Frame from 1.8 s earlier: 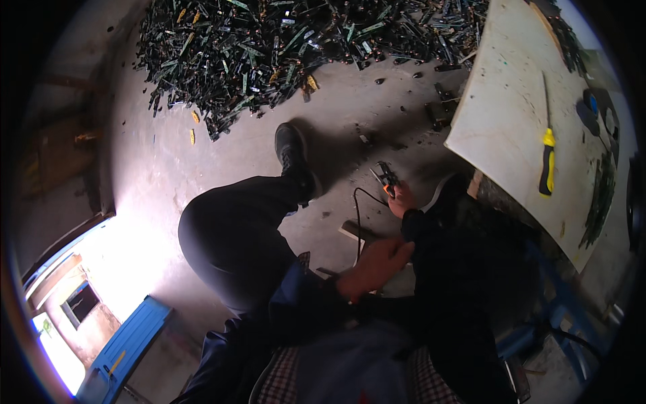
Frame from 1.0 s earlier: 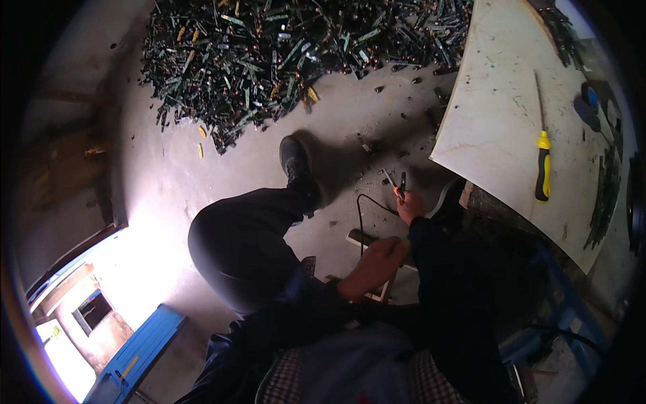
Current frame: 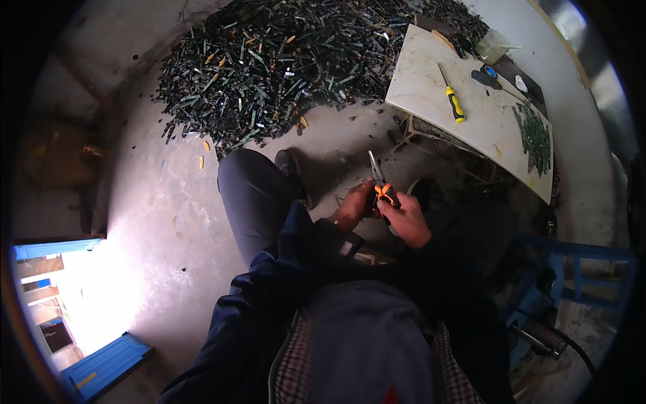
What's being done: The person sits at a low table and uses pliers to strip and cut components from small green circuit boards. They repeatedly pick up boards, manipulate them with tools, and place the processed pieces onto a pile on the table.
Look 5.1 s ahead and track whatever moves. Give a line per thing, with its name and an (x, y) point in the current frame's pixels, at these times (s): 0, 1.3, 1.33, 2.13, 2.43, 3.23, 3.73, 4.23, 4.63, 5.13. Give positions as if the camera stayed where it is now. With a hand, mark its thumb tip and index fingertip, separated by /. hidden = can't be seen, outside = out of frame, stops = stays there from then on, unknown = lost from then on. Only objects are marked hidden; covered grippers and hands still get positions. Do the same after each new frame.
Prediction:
orange-handled needle-nose pliers: (383, 189) (403, 170) (404, 169) (398, 169) (389, 175) (412, 179) (419, 176) (413, 170) (413, 174) (409, 177)
narrow circuit board in black casing: (373, 199) (376, 195) (376, 195) (389, 206) (387, 210) (375, 184) (392, 197) (394, 198) (386, 193) (387, 196)
left hand: (368, 176)/(383, 193) (367, 181)/(381, 201) (367, 182)/(381, 201) (381, 188)/(384, 212) (385, 194)/(382, 215) (363, 176)/(370, 188) (372, 186)/(375, 196) (383, 197)/(384, 215) (379, 186)/(387, 209) (383, 193)/(385, 212)
right hand: (380, 203)/(376, 195) (391, 176)/(389, 179) (391, 176)/(389, 179) (389, 185)/(390, 175) (385, 192)/(387, 189) (397, 196)/(401, 185) (416, 196)/(412, 183) (405, 186)/(403, 175) (400, 187)/(397, 178) (395, 190)/(395, 185)

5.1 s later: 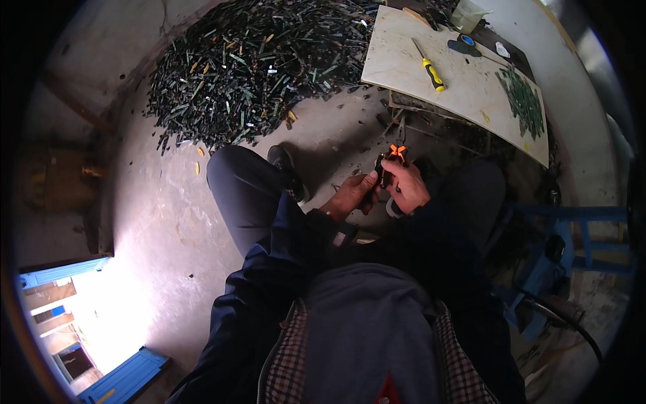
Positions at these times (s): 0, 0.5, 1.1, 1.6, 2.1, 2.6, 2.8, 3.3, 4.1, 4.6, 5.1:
orange-handled needle-nose pliers: (398, 151) (395, 152) (394, 148) (406, 175) (401, 188) (401, 190) (402, 189) (404, 190) (410, 190) (407, 191) (402, 194)
left hand: (373, 171)/(378, 191) (375, 174)/(379, 194) (367, 170)/(377, 194) (359, 162)/(373, 184) (368, 166)/(375, 187) (370, 166)/(376, 188) (370, 165)/(376, 188) (370, 168)/(376, 189) (372, 173)/(375, 193) stops
right hand: (385, 167)/(384, 162) (388, 167)/(383, 164) (388, 166)/(380, 161) (408, 187)/(397, 186) (407, 199)/(397, 202) (408, 198)/(396, 207) (411, 196)/(397, 206) (412, 199)/(399, 209) (418, 194)/(406, 209) (414, 199)/(406, 211) (400, 204)/(397, 216)

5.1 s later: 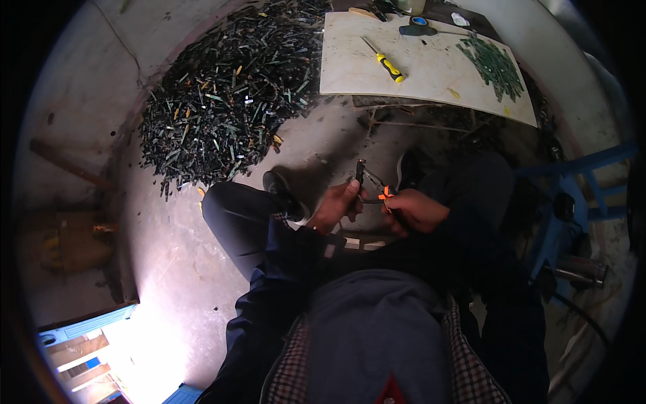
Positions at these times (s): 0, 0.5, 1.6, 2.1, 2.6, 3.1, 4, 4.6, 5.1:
orange-handled needle-nose pliers: (387, 194) (389, 193) (352, 201) (354, 207) (356, 213) (375, 203) (367, 188) (361, 177) (383, 178)
narrow circuit board in black casing: (359, 177) (353, 179) (360, 177) (356, 187) (336, 176) (338, 187) (359, 174) (339, 171) (348, 172)
left hand: (356, 181)/(364, 198) (333, 172)/(349, 192) (347, 182)/(357, 181) (344, 171)/(357, 191) (326, 162)/(336, 186) (321, 165)/(346, 185) (352, 174)/(357, 196) (328, 164)/(344, 188) (324, 168)/(348, 189)
right hand: (386, 203)/(388, 216) (393, 206)/(399, 198) (367, 221)/(367, 237) (384, 218)/(368, 203) (360, 228)/(362, 233) (383, 218)/(388, 214) (390, 198)/(392, 191) (375, 204)/(371, 206) (391, 193)/(395, 181)

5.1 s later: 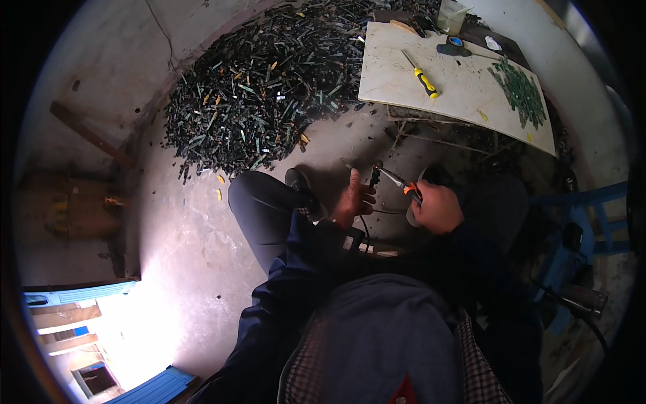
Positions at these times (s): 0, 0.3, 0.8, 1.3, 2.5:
orange-handled needle-nose pliers: (409, 188) (398, 201) (393, 216) (396, 215) (393, 205)
narrow circuit board in black casing: (374, 178) (371, 187) (379, 188) (373, 183) (354, 170)
left hand: (353, 172)/(372, 195) (357, 173)/(380, 197) (364, 181)/(383, 189) (361, 171)/(380, 189) (348, 159)/(368, 180)
right hand: (414, 203)/(419, 192) (407, 213)/(410, 199) (399, 229)/(401, 224) (405, 227)/(406, 218) (383, 220)/(381, 209)

